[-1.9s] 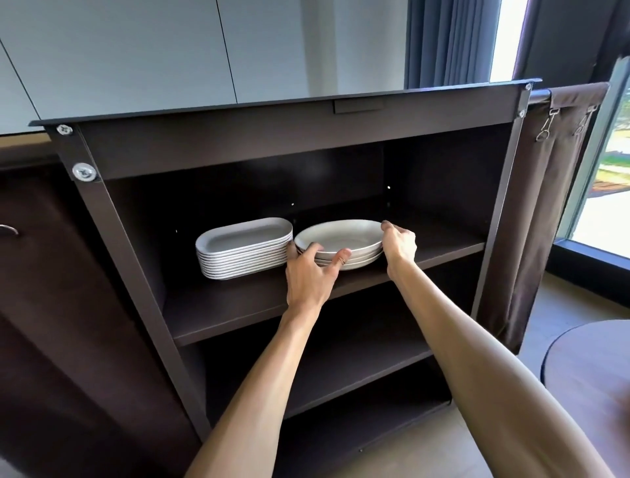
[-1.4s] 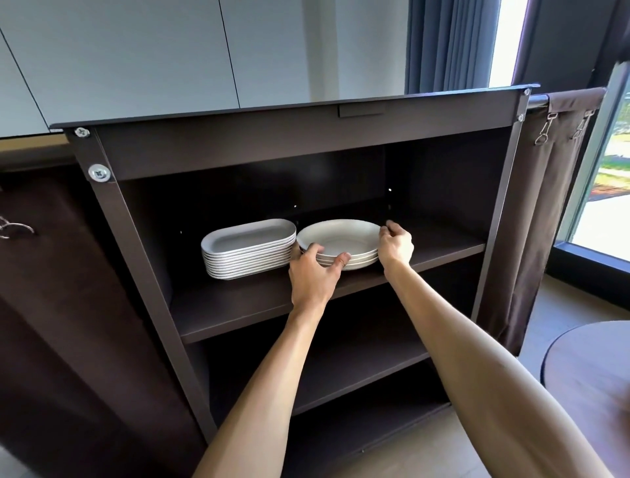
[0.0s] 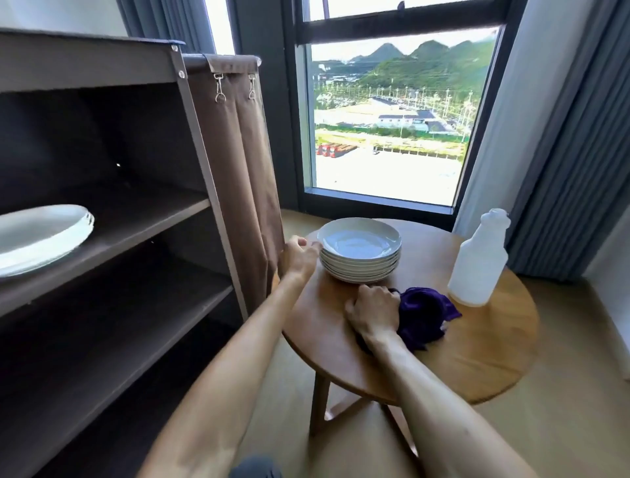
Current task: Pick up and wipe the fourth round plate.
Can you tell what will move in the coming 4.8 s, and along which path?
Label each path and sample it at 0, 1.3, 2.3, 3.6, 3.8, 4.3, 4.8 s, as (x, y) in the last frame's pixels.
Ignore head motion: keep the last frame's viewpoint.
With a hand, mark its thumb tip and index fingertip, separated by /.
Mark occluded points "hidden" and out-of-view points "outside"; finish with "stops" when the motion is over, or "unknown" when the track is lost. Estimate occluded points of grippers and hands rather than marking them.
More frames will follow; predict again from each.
round white plate: (359, 239) (326, 232) (298, 287) (279, 284) (301, 289) (289, 267) (330, 297)
purple cloth: (417, 315) (417, 315) (303, 283) (323, 306) (311, 273) (310, 308) (327, 286)
left hand: (321, 238)/(310, 246) (301, 249)/(302, 237) (260, 284)/(266, 278) (247, 264)/(249, 245) (268, 262)/(280, 248) (263, 256)/(275, 258) (293, 257)/(303, 255)
right hand: (355, 297)/(364, 299) (377, 282)/(378, 273) (301, 249)/(311, 246) (314, 270)/(316, 277) (304, 228)/(304, 233) (283, 284)/(302, 283) (309, 250)/(313, 260)

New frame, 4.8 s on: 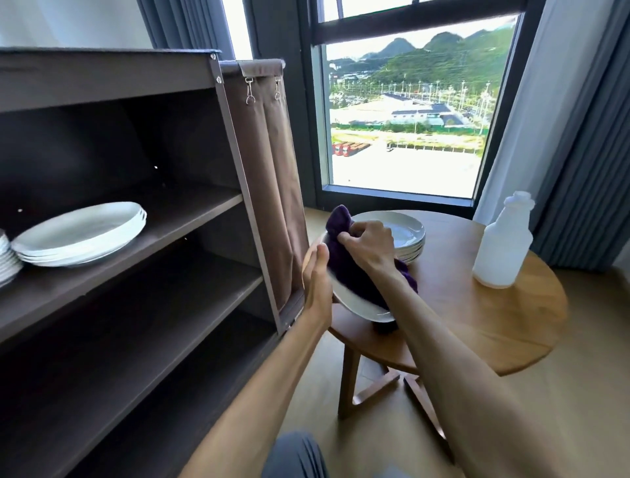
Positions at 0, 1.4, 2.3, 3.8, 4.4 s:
round white plate: (362, 276) (357, 277) (339, 255) (362, 222) (380, 232)
purple cloth: (358, 268) (382, 280) (405, 279) (382, 274) (396, 283)
left hand: (327, 240)/(334, 239) (335, 239)/(341, 235) (314, 242)/(312, 227) (347, 253)/(334, 242) (371, 285)/(365, 261)
right hand: (341, 235)/(344, 244) (371, 247)/(375, 257) (424, 196)/(426, 206) (377, 245)/(387, 240) (409, 243)/(412, 238)

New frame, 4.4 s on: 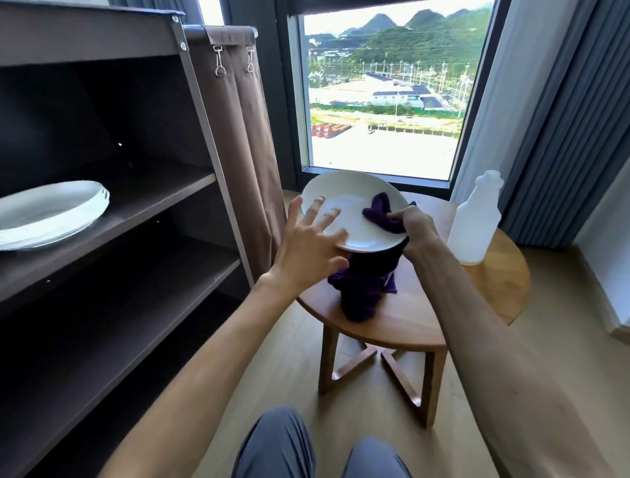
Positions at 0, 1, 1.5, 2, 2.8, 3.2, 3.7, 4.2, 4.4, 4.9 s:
round white plate: (355, 211) (336, 224) (339, 248) (341, 234) (358, 251) (357, 232) (345, 207) (344, 211) (345, 212) (323, 206)
purple cloth: (371, 261) (378, 245) (387, 249) (381, 249) (400, 245) (399, 247) (379, 237) (376, 238) (376, 237) (382, 273)
left hand: (347, 264)/(341, 240) (328, 227)/(328, 203) (313, 213)/(328, 217) (327, 217)/(321, 214) (341, 220)/(354, 225) (349, 216)/(352, 206) (337, 191)/(336, 202) (319, 194)/(338, 198) (329, 192)/(340, 198) (317, 193)/(318, 194)
right hand: (384, 221)/(387, 217) (373, 167)/(367, 194) (368, 188)/(368, 218) (393, 188)/(375, 203) (376, 181)/(387, 218) (408, 186)/(402, 213) (362, 209)/(357, 196) (375, 205)/(374, 188) (366, 195)/(357, 188) (397, 231)/(401, 229)

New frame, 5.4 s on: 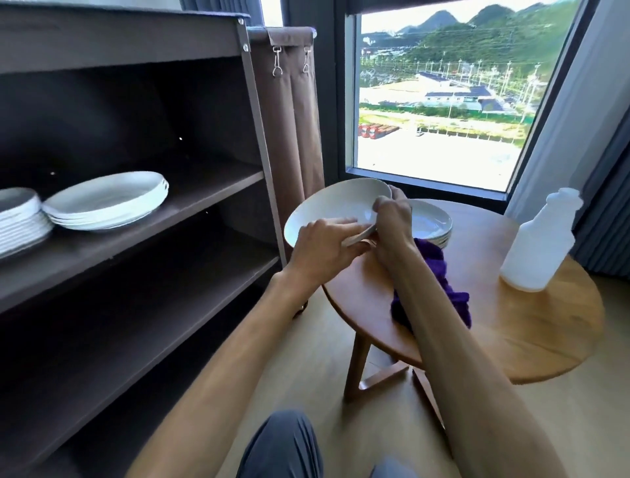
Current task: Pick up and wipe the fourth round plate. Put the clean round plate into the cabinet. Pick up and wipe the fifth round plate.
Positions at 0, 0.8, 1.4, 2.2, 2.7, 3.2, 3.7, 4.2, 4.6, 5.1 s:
round white plate: (338, 212) (135, 171) (106, 186) (93, 186) (113, 186) stops
left hand: (374, 239)/(366, 229) (134, 203)/(61, 175) (100, 199)/(36, 191) (96, 200)/(39, 201) (266, 220)/(271, 222) (394, 293)/(390, 289) stops
right hand: (376, 207)/(375, 188) (182, 158)/(186, 151) (147, 170)/(153, 171) (226, 188)/(214, 186) (384, 237)/(381, 243) (408, 294)/(421, 278) (412, 289)/(419, 278) (414, 293)/(426, 289) (420, 290)/(429, 288) (420, 293)/(431, 289)

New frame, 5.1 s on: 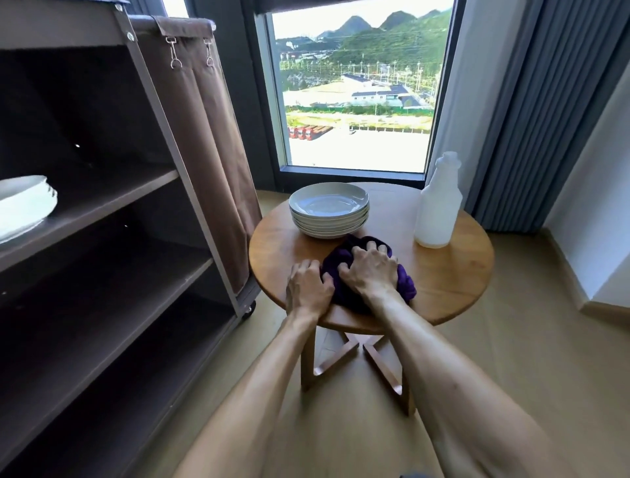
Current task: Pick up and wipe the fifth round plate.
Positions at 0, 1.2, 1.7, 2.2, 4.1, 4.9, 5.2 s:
round white plate: (329, 200) (327, 199) (322, 198) (291, 218) (322, 252) (311, 247) (348, 257)
purple cloth: (364, 273) (364, 273) (364, 273) (368, 276) (340, 258) (348, 270) (332, 235)
left hand: (324, 272)/(319, 272) (301, 208)/(293, 211) (297, 200)/(295, 197) (266, 231)/(271, 225) (292, 252)/(309, 247) (274, 237)/(282, 228) (296, 243)/(307, 236)
right hand: (346, 265)/(357, 260) (362, 254)/(367, 259) (365, 255)/(368, 259) (368, 247)/(370, 253) (337, 243)/(334, 242) (347, 245)/(351, 240) (308, 213)/(303, 208)

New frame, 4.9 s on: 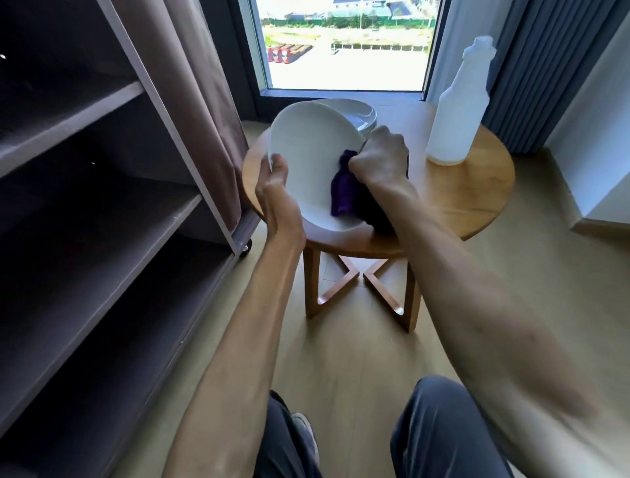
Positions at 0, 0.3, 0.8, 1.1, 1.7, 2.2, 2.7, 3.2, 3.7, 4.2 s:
round white plate: (319, 166) (361, 176) (327, 163) (352, 170) (342, 169) (327, 162) (340, 159) (311, 143) (304, 161) (343, 152)
purple cloth: (358, 193) (341, 151) (359, 181) (336, 163) (371, 164) (378, 199) (382, 186) (394, 176) (340, 189) (345, 179)
left hand: (278, 153)/(285, 144) (303, 160)/(314, 153) (285, 148)/(295, 139) (298, 156)/(308, 147) (305, 153)/(314, 147) (294, 151)/(299, 153) (303, 153)/(318, 156) (277, 154)/(278, 149) (278, 175)/(284, 167) (318, 182)/(317, 167)
right hand: (359, 163)/(364, 157) (315, 122)/(308, 116) (362, 151)/(364, 147) (308, 133)/(302, 128) (347, 132)/(347, 133) (356, 169)/(361, 162) (332, 177)/(328, 181) (400, 169)/(417, 149) (366, 135)/(364, 126) (357, 183)/(368, 174)

